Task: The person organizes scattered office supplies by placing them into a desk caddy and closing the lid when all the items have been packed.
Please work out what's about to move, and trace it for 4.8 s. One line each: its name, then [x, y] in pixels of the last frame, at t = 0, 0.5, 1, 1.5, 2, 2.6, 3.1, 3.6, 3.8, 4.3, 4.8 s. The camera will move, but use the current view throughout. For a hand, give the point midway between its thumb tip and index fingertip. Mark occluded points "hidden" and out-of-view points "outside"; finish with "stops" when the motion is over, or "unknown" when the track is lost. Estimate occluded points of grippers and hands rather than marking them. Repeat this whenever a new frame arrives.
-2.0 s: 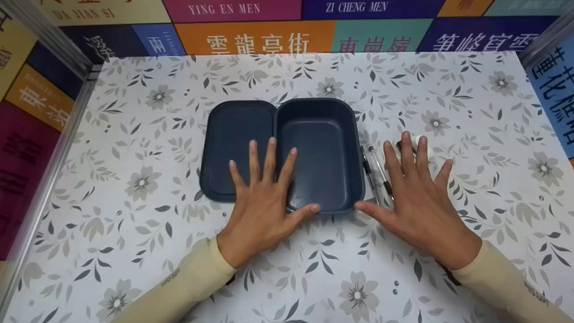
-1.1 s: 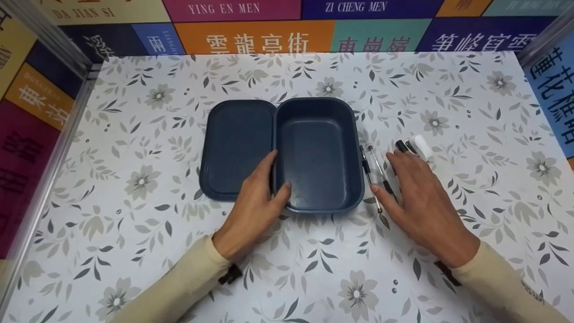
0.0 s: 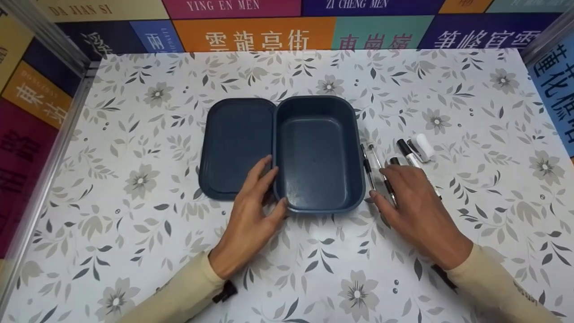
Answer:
clear pen with black cap: [371, 179] [371, 179] [371, 179] [373, 180] [380, 146] [362, 144] [354, 143] [344, 142] [339, 143] [321, 145] [310, 146]
right hand: [383, 178] [378, 187] [382, 191] [386, 188] [392, 169] [375, 161] [364, 158] [356, 157] [352, 157] [335, 156] [322, 154]

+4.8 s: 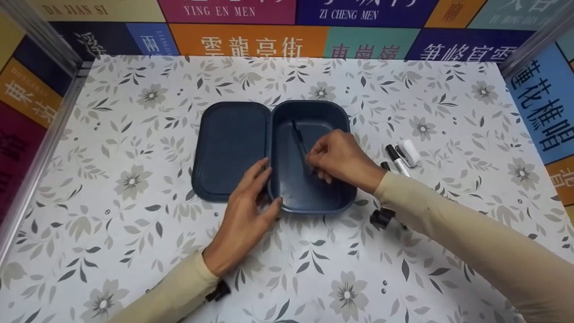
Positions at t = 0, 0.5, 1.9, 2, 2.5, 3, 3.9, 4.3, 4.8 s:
clear pen with black grip: [375, 182] [375, 182] [375, 182] [375, 182] [376, 183] [373, 182] [373, 180] [373, 175] [375, 170]
right hand: [314, 157] [313, 157] [386, 171] [387, 173] [382, 179] [379, 179] [379, 176] [380, 168] [381, 161]

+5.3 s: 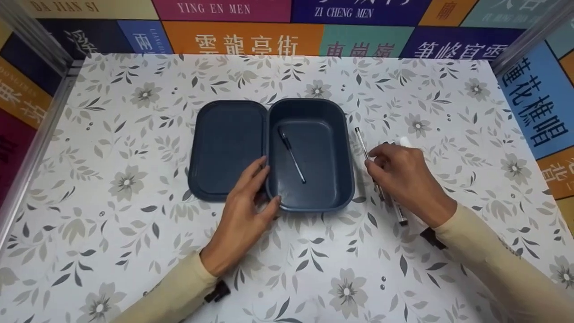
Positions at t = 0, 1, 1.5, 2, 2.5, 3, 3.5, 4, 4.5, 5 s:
clear pen with black grip: [370, 163] [346, 156] [329, 152] [317, 153] [310, 154] [302, 158] stops
right hand: [375, 156] [348, 150] [333, 145] [320, 143] [312, 146] [312, 145] [320, 141] [333, 142] [359, 148] [380, 161]

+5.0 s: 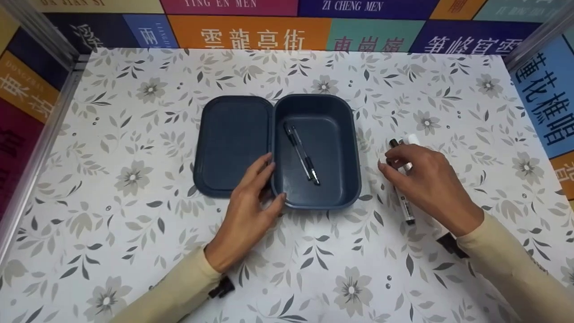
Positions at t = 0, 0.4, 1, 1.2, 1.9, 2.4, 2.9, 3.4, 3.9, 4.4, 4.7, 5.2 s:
white marker with black cap: [401, 191] [401, 191] [401, 191] [400, 189] [401, 189] [397, 182] [386, 174] [376, 165] [362, 162] [347, 156] [341, 153] [334, 148]
right hand: [388, 159] [399, 168] [403, 180] [402, 181] [404, 183] [400, 175] [388, 169] [378, 160] [363, 156] [349, 150] [343, 148] [337, 144]

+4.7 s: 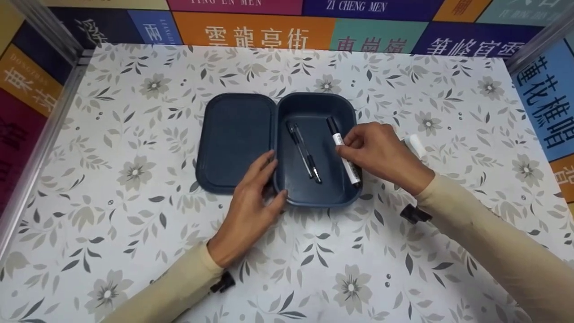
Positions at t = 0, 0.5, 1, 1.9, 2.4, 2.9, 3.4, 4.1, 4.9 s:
white marker with black cap: [343, 152] [336, 147] [329, 146] [315, 153] stops
right hand: [345, 146] [339, 142] [334, 146] [325, 147] [331, 132] [349, 130] [370, 135] [406, 151] [414, 165]

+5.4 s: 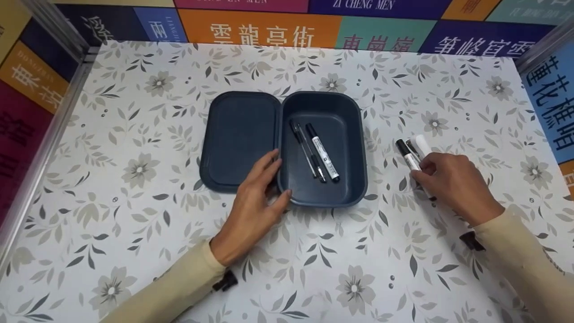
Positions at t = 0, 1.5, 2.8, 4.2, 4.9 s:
white marker with black cap: [416, 170] [394, 155] [350, 141] [337, 141] [329, 149]
right hand: [420, 170] [399, 155] [357, 141] [348, 141] [350, 131]

